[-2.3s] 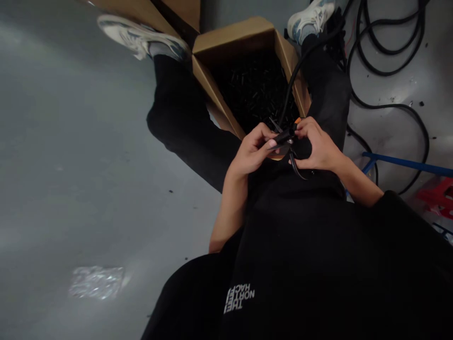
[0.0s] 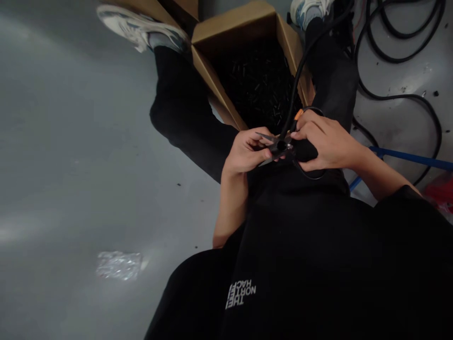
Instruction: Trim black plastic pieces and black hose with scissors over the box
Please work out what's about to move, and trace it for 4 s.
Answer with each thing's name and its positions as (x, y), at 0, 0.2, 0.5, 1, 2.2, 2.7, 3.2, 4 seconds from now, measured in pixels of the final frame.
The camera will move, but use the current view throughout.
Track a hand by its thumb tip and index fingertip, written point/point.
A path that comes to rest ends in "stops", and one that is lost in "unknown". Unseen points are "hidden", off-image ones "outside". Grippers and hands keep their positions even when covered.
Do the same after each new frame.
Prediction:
black-handled scissors: (290, 146) (287, 143) (287, 132) (284, 129) (291, 127) (291, 129) (296, 128) (291, 134)
long black corrugated hose: (302, 62) (306, 63) (300, 64) (292, 63) (294, 58) (295, 56) (299, 56) (302, 61)
left hand: (272, 154)/(268, 150) (263, 151)/(264, 142) (264, 127)/(263, 127) (265, 122)/(264, 121) (267, 125)/(269, 119) (267, 128)/(272, 119) (274, 128)/(276, 129) (269, 132)/(272, 135)
right hand: (291, 162)/(290, 139) (289, 158)/(292, 138) (288, 148)/(292, 134) (288, 139)/(288, 129) (297, 138)/(295, 122) (298, 139)/(296, 123) (298, 143)/(300, 124) (295, 147)/(301, 136)

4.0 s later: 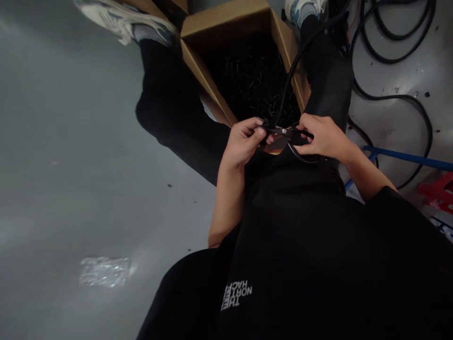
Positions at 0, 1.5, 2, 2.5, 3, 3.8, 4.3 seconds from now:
black-handled scissors: (286, 132) (283, 129) (288, 129) (295, 143) (292, 139) (290, 135) (285, 124)
left hand: (264, 130)/(267, 134) (249, 117)/(256, 110) (271, 134)/(269, 134) (273, 150)/(272, 149) (267, 139)/(264, 140) (269, 138)/(269, 141) (263, 121)/(260, 123)
right hand: (291, 145)/(297, 135) (288, 139)/(289, 127) (287, 148)/(287, 122) (295, 156)/(293, 132) (294, 156)/(297, 139) (294, 153)/(298, 135) (289, 137)/(292, 126)

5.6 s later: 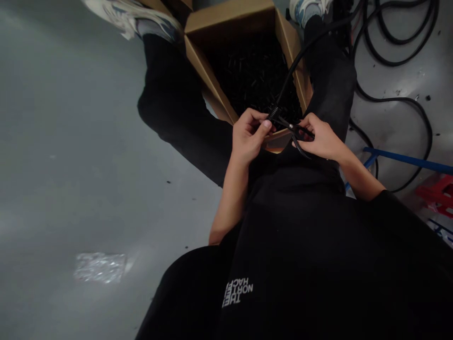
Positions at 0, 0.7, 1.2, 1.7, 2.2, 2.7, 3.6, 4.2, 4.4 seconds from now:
black-handled scissors: (292, 127) (292, 139) (289, 126) (287, 128) (287, 133) (288, 131) (290, 130) (306, 149) (307, 149)
left hand: (270, 124)/(268, 120) (271, 144)/(267, 142) (275, 123)/(268, 124) (275, 123)/(270, 122) (270, 126)/(268, 121) (272, 126)/(268, 121) (274, 122)/(268, 120) (293, 158)/(284, 153) (291, 158)/(284, 154)
right hand: (291, 144)/(301, 131) (291, 156)/(295, 131) (289, 142)/(297, 129) (287, 140)/(297, 132) (293, 144)/(293, 131) (291, 144)/(293, 130) (289, 143)/(297, 133) (300, 170)/(301, 133) (300, 172)/(303, 137)

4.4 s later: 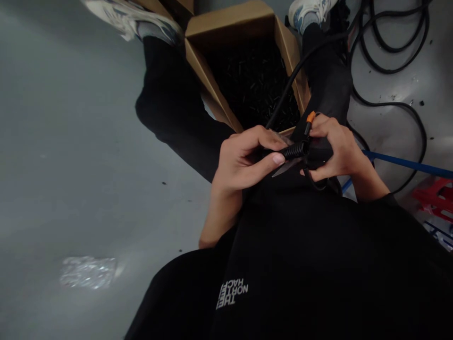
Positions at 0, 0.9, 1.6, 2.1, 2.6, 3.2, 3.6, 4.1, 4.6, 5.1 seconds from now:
black-handled scissors: (303, 151) (299, 145) (286, 131) (286, 133) (287, 134) (298, 134) (299, 139) (298, 131) (291, 128) (290, 127)
long black corrugated hose: (299, 66) (298, 69) (287, 64) (273, 59) (274, 56) (292, 61) stops
left hand: (286, 159)/(280, 156) (276, 146)/(268, 144) (275, 125)/(267, 126) (279, 130)/(273, 132) (278, 130)/(271, 132) (281, 138)/(281, 130) (280, 139)/(287, 140) (242, 116)/(254, 117) (255, 114)/(257, 112) (260, 116)/(257, 110)
right hand: (296, 174)/(299, 139) (303, 160)/(309, 146) (284, 146)/(297, 137) (283, 146)/(295, 133) (287, 147)/(298, 136) (289, 159)/(294, 124) (291, 160)/(295, 124) (295, 150)/(303, 132) (296, 143)/(299, 129) (291, 143)/(301, 132)

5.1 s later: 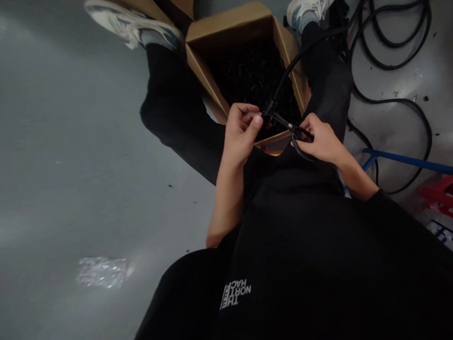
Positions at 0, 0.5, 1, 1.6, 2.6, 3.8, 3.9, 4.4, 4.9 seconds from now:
black-handled scissors: (291, 127) (290, 131) (293, 141) (292, 135) (285, 131) (291, 129) (290, 128) (295, 134) (294, 132)
long black corrugated hose: (294, 60) (291, 62) (296, 64) (292, 66) (287, 63) (285, 58) (286, 58) (296, 64) (292, 64)
left hand: (260, 117)/(257, 111) (270, 119)/(263, 117) (281, 143)/(270, 142) (277, 138)/(262, 131) (278, 133)/(267, 129) (267, 121)/(263, 115) (270, 124)/(267, 120) (271, 136)/(269, 129) (280, 133)/(274, 128)
right hand: (292, 143)/(301, 132) (287, 147)/(299, 137) (289, 160)/(291, 133) (287, 156)/(292, 132) (285, 148)/(291, 131) (289, 143)/(298, 132) (287, 145)/(296, 130) (285, 158)/(295, 129) (287, 154)/(297, 131)

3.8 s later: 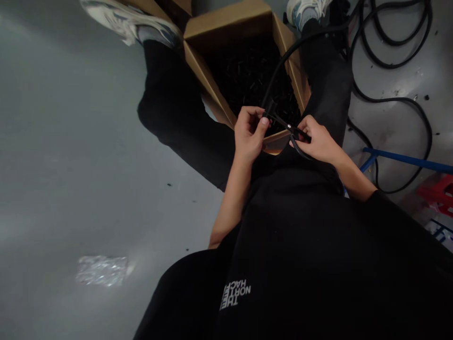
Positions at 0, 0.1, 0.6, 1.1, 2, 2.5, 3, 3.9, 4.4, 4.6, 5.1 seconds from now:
black-handled scissors: (290, 128) (290, 127) (295, 134) (293, 131) (289, 129) (288, 133) (291, 125) (295, 152) (296, 141) (294, 139) (291, 133)
long black corrugated hose: (285, 57) (286, 57) (296, 63) (292, 63) (290, 62) (291, 60) (294, 57) (295, 63) (291, 63) (288, 64) (287, 63)
left hand: (266, 121)/(262, 114) (270, 123)/(266, 120) (270, 137)/(268, 129) (280, 133)/(273, 128) (249, 119)/(251, 113) (269, 124)/(267, 117) (261, 122)/(260, 112) (273, 160)/(270, 153) (273, 148)/(262, 139) (281, 145)/(271, 138) (279, 134)/(275, 133)
right hand: (288, 143)/(298, 132) (287, 145)/(296, 130) (285, 158)/(294, 129) (286, 154)/(296, 131) (294, 145)/(299, 131) (290, 148)/(295, 133) (292, 142)/(300, 130) (295, 167)/(300, 149) (302, 157)/(302, 141) (297, 157)/(301, 139) (293, 150)/(301, 137)

